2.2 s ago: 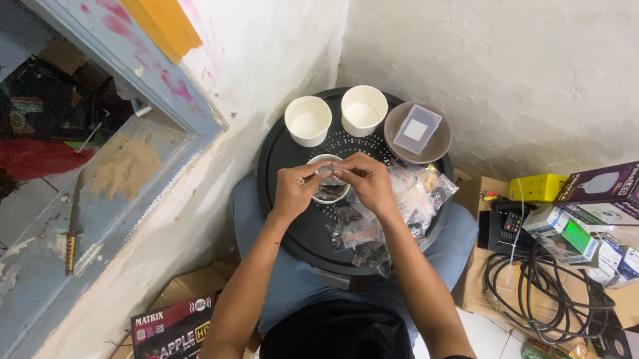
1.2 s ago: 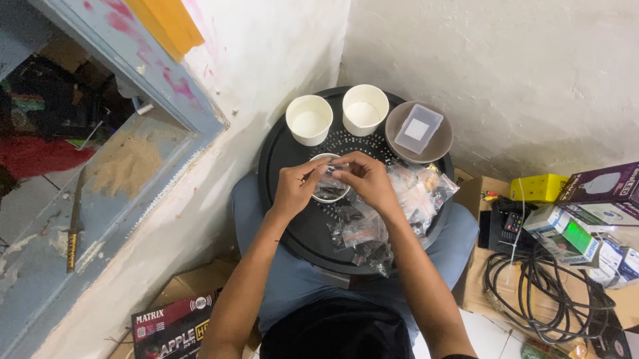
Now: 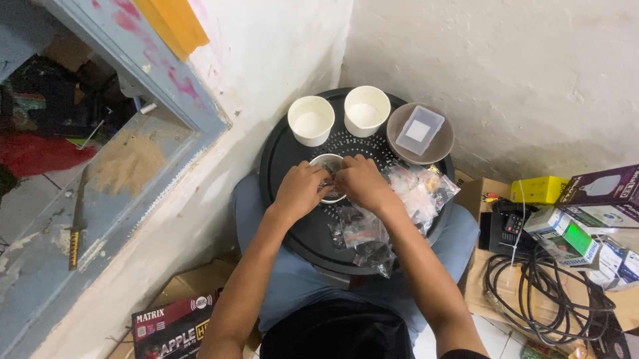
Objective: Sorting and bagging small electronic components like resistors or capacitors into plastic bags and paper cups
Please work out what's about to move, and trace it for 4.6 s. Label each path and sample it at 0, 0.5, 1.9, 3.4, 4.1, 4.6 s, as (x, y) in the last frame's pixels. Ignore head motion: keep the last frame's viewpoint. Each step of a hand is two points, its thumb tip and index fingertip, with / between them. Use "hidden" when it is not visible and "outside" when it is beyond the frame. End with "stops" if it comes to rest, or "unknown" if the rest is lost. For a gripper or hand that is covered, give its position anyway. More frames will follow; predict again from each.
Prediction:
white paper cup: (329, 178) (328, 177) (326, 169) (322, 162) stops
clear zip bag of dark components: hidden (365, 202) (364, 190) (355, 170) stops
left hand: (326, 187)/(326, 180) (333, 195)/(333, 189) (343, 203)/(335, 165) (352, 179)/(349, 168) (340, 170)/(342, 167) (344, 173)/(339, 169)
right hand: (344, 188)/(338, 182) (353, 172)/(352, 166) (367, 189)/(371, 180) (361, 173)/(365, 146) (356, 173)/(353, 168) (368, 174)/(353, 174)

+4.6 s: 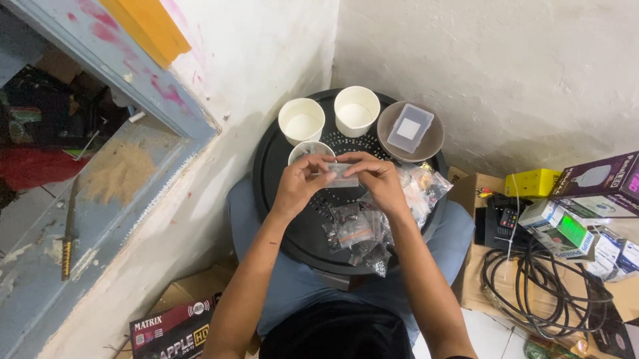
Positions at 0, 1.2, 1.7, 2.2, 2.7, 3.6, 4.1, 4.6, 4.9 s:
clear zip bag of dark components: (340, 175) (318, 167) (315, 170) (312, 170) (313, 172) (310, 174) (314, 170) (318, 166) (321, 167)
left hand: (333, 174)/(328, 170) (314, 168)/(317, 157) (309, 177)/(312, 161) (306, 176)/(307, 167) (310, 183)/(310, 169) (304, 174)/(311, 171) (316, 181)/(318, 165) (313, 180)/(314, 167) (322, 184)/(320, 174)
right hand: (357, 174)/(342, 175) (323, 167)/(321, 160) (325, 175)/(320, 162) (324, 169)/(317, 164) (322, 170)/(318, 161) (307, 200)/(318, 174) (312, 192)/(327, 161) (327, 175)/(335, 166) (337, 166)/(338, 158)

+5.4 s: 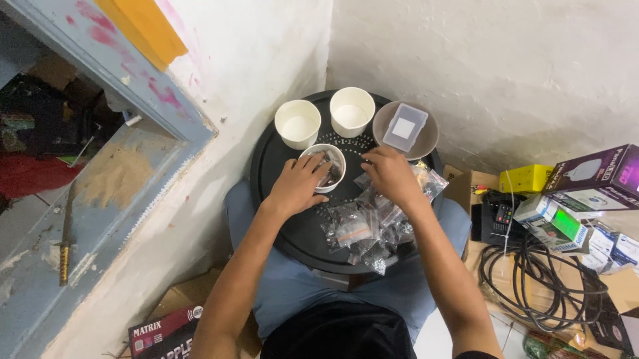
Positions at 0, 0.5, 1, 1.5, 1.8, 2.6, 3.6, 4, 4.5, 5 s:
clear zip bag of black components: (372, 191) (372, 191) (371, 186) (374, 192) (374, 192) (360, 175) (337, 158) (341, 156) (333, 152) (329, 164)
left hand: (326, 198)/(329, 165) (330, 197)/(333, 163) (336, 195)/(330, 173) (355, 199)/(347, 166) (358, 205)/(345, 166) (355, 183)/(350, 149) (337, 168)/(334, 156) (337, 171)/(324, 155) (328, 161)/(323, 152) (333, 173)/(329, 157)
right hand: (363, 167)/(363, 161) (374, 204)/(373, 180) (373, 196)/(372, 185) (374, 192)/(374, 180) (374, 192)/(374, 180) (367, 169)/(372, 144) (342, 173)/(346, 163) (349, 161)/(349, 157) (342, 174)/(345, 141) (337, 174)/(340, 157)

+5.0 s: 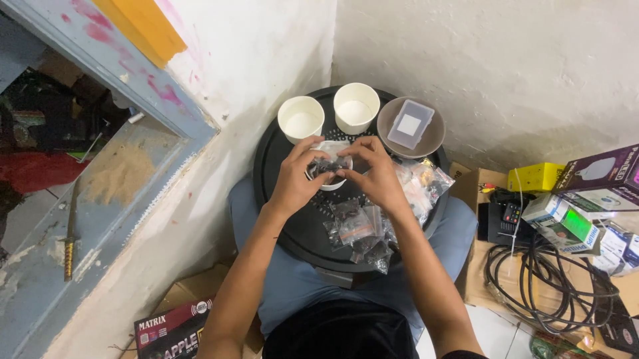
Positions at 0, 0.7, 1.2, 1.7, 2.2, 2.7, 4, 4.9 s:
clear zip bag of black components: (329, 163) (322, 165) (320, 167) (311, 169) (303, 166) (310, 163) (313, 168) (330, 167)
left hand: (333, 172)/(330, 155) (323, 181)/(324, 168) (326, 184)/(324, 177) (315, 178)/(311, 180) (312, 177)/(318, 171) (320, 174)/(334, 156) (311, 170)/(312, 163) (331, 184)/(331, 181)
right hand: (338, 173)/(341, 155) (337, 179)/(334, 165) (340, 184)/(336, 176) (329, 183)/(330, 181) (341, 169)/(340, 165) (342, 164)/(341, 163) (332, 169)/(341, 158) (355, 166)/(360, 151)

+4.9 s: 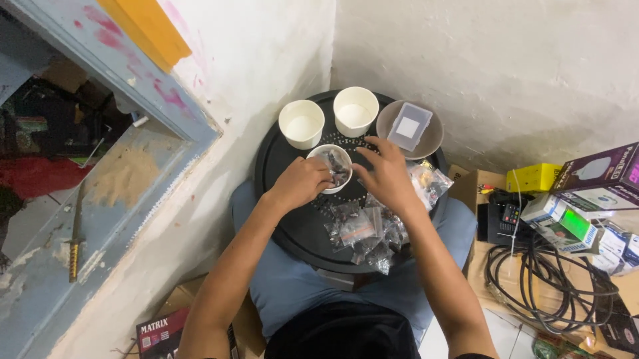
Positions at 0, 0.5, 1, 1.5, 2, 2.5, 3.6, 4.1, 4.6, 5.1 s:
white paper cup: (329, 169) (327, 167) (333, 169) (324, 156) stops
clear zip bag of small dark parts: hidden (373, 185) (373, 185) (373, 185) (375, 185) (375, 175) (347, 155) (336, 159) (322, 155) (319, 156)
left hand: (331, 184)/(330, 181) (330, 192)/(326, 159) (335, 194)/(322, 175) (332, 186)/(327, 176) (357, 187)/(358, 158) (359, 187)/(363, 169) (351, 176)/(334, 154) (346, 174)/(338, 133) (318, 160)/(315, 152) (313, 161)/(309, 152)
right hand: (354, 166)/(358, 151) (377, 187)/(376, 174) (364, 180)/(366, 163) (375, 191)/(374, 164) (375, 180)/(367, 159) (390, 183)/(385, 172) (344, 185)/(354, 157) (350, 172)/(351, 148) (331, 160)/(328, 148) (328, 161)/(325, 154)

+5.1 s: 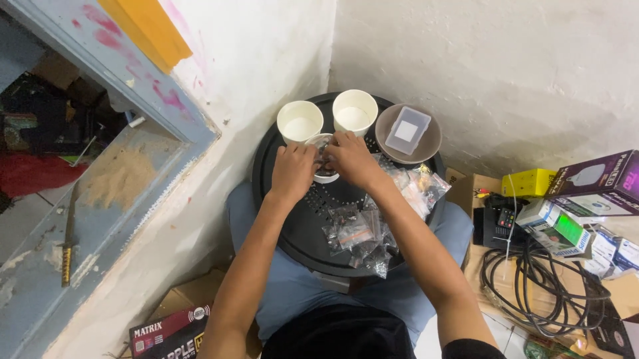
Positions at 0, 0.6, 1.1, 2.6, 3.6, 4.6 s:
clear zip bag of small dark parts: (323, 159) (328, 152) (328, 156) (338, 153) stops
clear zip bag with red strip: hidden hidden hidden (386, 193) (365, 195) (347, 168)
left hand: (316, 163)/(313, 155) (332, 173)/(324, 171) (329, 190)/(322, 145) (327, 172)/(327, 143) (330, 155)/(339, 143) (339, 165)/(343, 175)
right hand: (332, 164)/(328, 157) (343, 164)/(332, 161) (330, 181)/(332, 160) (374, 165)/(375, 157) (365, 198)/(362, 194) (353, 168)/(353, 161)

